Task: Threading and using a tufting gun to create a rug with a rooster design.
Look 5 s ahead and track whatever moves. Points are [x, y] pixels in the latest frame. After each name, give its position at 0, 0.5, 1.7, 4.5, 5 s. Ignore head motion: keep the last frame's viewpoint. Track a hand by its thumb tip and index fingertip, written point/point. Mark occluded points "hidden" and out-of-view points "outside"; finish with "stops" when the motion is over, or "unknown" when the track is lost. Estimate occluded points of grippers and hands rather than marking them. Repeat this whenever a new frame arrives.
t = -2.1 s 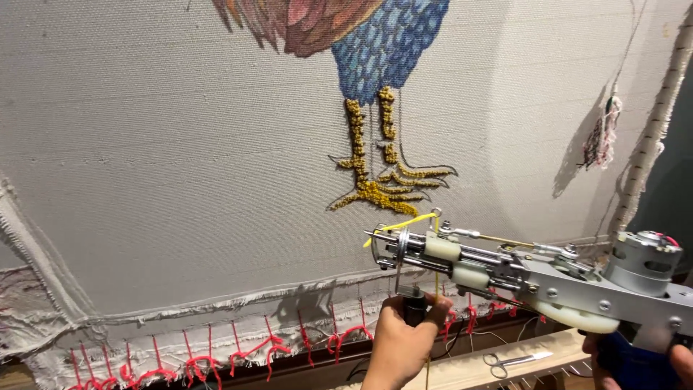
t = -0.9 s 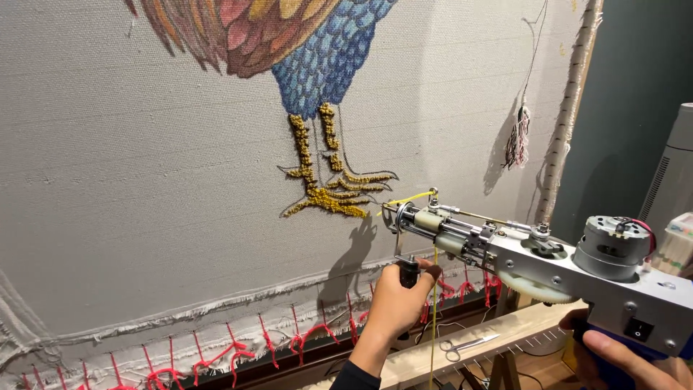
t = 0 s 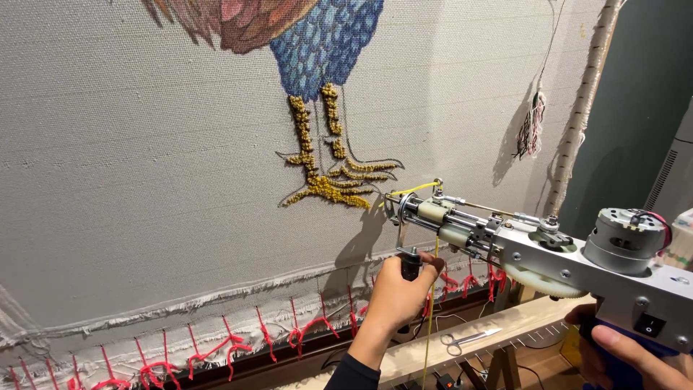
silver and blue tufting gun: [554, 261] [557, 261] [533, 267] [495, 257] [552, 252]
yellow yarn strand: [427, 186] [428, 186] [416, 184] [407, 174] [431, 172]
left hand: [437, 265]/[434, 269] [438, 266]/[434, 269] [425, 254]/[422, 261] [407, 227]/[409, 244] [441, 262]/[454, 252]
right hand: [598, 329]/[585, 317] [609, 338]/[596, 318] [562, 341]/[570, 319] unknown

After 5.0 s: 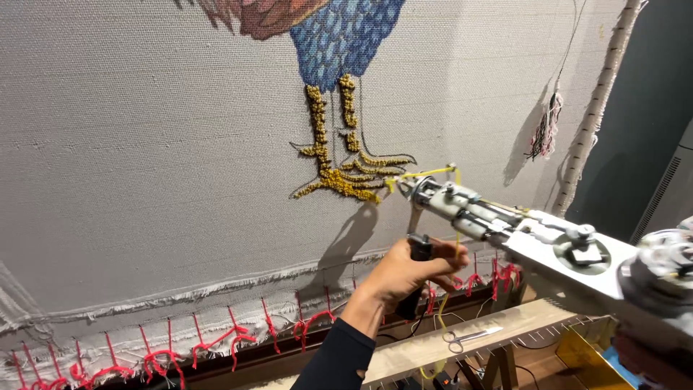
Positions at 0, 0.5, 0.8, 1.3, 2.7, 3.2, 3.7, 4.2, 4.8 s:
silver and blue tufting gun: [563, 258] [584, 245] [585, 233] [581, 231] [552, 252] [557, 254] [558, 256] [548, 250] [547, 249]
yellow yarn strand: [442, 171] [461, 157] [471, 146] [468, 144] [431, 180] stops
left hand: [448, 263]/[461, 253] [456, 242]/[453, 248] [384, 196]/[371, 192] [388, 207]/[382, 207] [441, 275]/[442, 275] [445, 267]/[452, 265] [450, 273]/[444, 280] [454, 263]/[447, 268] [456, 263]/[450, 267]

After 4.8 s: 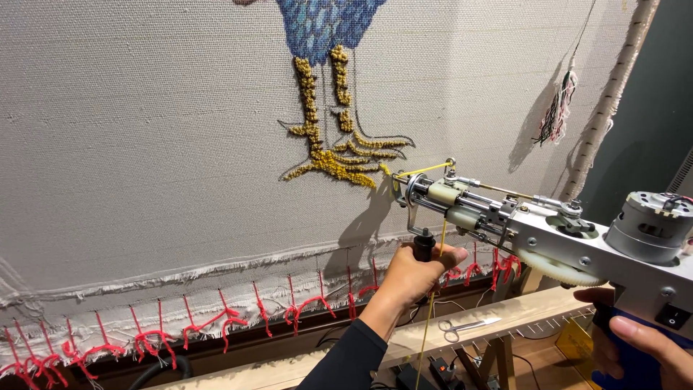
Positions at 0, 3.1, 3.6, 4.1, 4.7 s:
silver and blue tufting gun: [563, 243] [515, 246] [544, 255] [599, 234] [615, 207]
yellow yarn strand: [437, 167] [417, 161] [428, 160] [477, 147] [520, 111]
left hand: [464, 255]/[458, 259] [444, 218]/[439, 227] [451, 227]/[448, 225] [483, 253]/[494, 244] [397, 179]/[382, 177]

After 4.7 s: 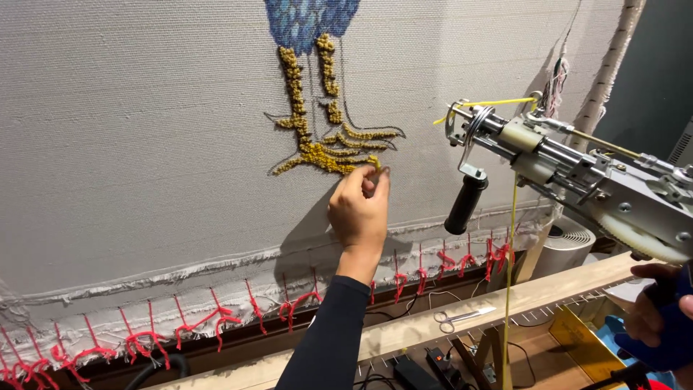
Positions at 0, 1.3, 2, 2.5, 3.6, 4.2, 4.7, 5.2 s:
silver and blue tufting gun: [612, 197] [603, 191] [589, 209] [592, 229] [579, 232] [564, 228] stops
yellow yarn strand: [514, 102] [505, 100] [471, 121] [455, 146] [442, 153] [431, 151] stops
left hand: [389, 174]/[374, 173] [384, 161]/[375, 166] [436, 210]/[444, 213] [458, 261]/[475, 255] [450, 273]/[457, 270] [469, 245]/[440, 235] [470, 247]/[441, 234] [464, 243]/[441, 232]
right hand: [680, 295]/[636, 280] [670, 298]/[623, 279] [651, 298]/[602, 278] [647, 305]/[598, 285] [637, 304]/[593, 285] [612, 305]/[589, 285] [611, 303]/[589, 284] [603, 306]/[586, 285]

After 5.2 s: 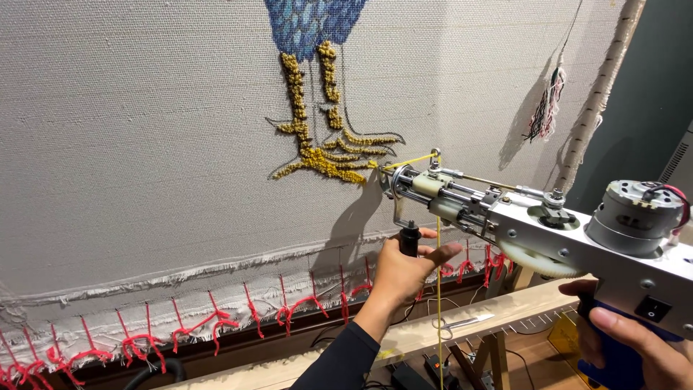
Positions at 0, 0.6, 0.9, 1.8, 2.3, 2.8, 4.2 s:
silver and blue tufting gun: [550, 233] [513, 228] [506, 226] [501, 228] [499, 222] [556, 229] [386, 163]
yellow yarn strand: [423, 158] [413, 145] [408, 151] [403, 153] [397, 148] [429, 159] [200, 143]
left hand: [458, 249]/[435, 239] [437, 221]/[427, 226] [435, 218]/[430, 224] [434, 218]/[436, 224] [427, 215]/[432, 214] [453, 253]/[461, 252] [287, 223]/[296, 228]
right hand: [593, 312]/[576, 292] [537, 306]/[546, 279] [538, 317]/[554, 292] unknown

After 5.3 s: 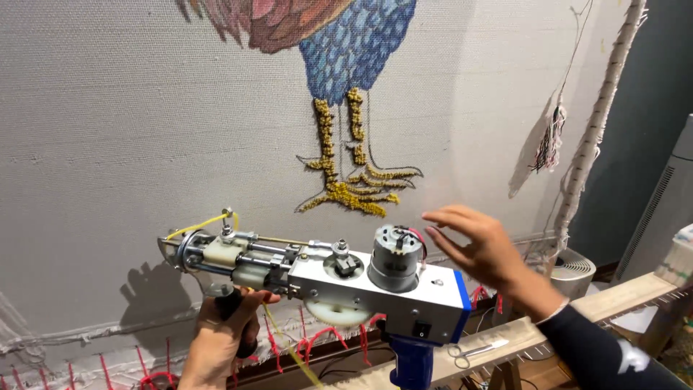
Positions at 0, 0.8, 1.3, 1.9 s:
silver and blue tufting gun: [346, 287] [390, 299] [453, 242] [539, 265]
yellow yarn strand: [212, 220] [262, 214] [307, 194] [416, 193]
left hand: [257, 292]/[257, 302] [295, 290]/[293, 298] [345, 271]/[352, 270] [421, 290]/[412, 277]
right hand: [432, 235]/[426, 217] [405, 204]/[406, 181] [567, 283]/[484, 277] [600, 311]/[544, 311]

